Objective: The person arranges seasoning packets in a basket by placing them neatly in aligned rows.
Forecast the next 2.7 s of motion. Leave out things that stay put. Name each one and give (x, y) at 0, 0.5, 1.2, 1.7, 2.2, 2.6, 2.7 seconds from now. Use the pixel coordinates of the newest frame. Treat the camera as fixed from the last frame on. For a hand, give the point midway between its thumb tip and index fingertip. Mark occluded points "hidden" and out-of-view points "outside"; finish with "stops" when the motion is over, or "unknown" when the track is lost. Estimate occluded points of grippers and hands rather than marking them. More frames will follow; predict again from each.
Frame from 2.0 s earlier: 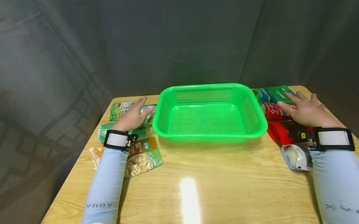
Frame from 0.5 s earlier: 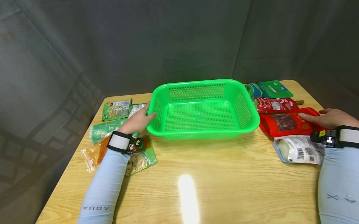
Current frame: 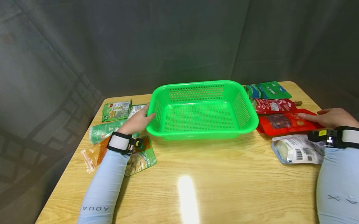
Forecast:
red dried chili packet: (291, 123) (293, 110) (275, 101) (268, 103) (291, 82) (304, 70) hidden
right hand: (321, 113) (330, 83) (283, 91) (268, 100) (293, 79) (308, 67) unknown

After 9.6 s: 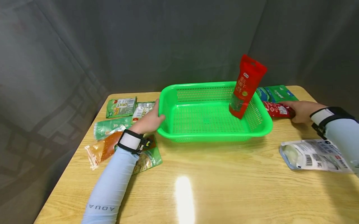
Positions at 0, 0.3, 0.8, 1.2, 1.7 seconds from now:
right hand: (291, 114) (290, 113) (299, 114) (304, 116) unknown

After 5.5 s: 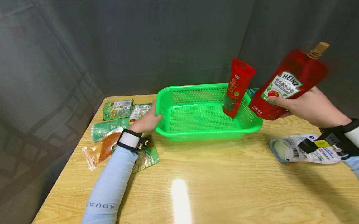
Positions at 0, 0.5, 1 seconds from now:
Heinz ketchup pouch: (285, 86) (238, 94) hidden
right hand: (275, 91) (233, 97) unknown

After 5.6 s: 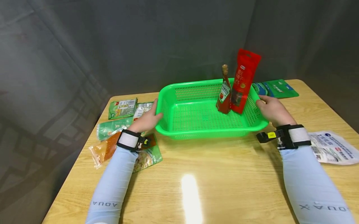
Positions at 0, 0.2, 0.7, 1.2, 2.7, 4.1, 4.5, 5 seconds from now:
slim green seasoning packet: (116, 128) (116, 128) (116, 128) (124, 126) (130, 127) (132, 127) (128, 127) (119, 116)
left hand: (161, 103) (160, 104) (126, 118) (116, 125) (119, 127) (122, 127) (116, 128) (100, 129)

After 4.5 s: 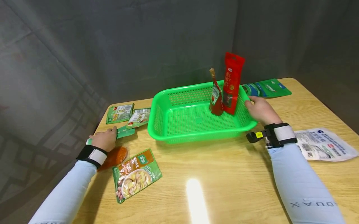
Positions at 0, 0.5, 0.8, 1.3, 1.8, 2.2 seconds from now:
slim green seasoning packet: (118, 134) (107, 124) (97, 121) (112, 102) (147, 84) hidden
left hand: (113, 134) (97, 136) (92, 131) (114, 108) (153, 89) unknown

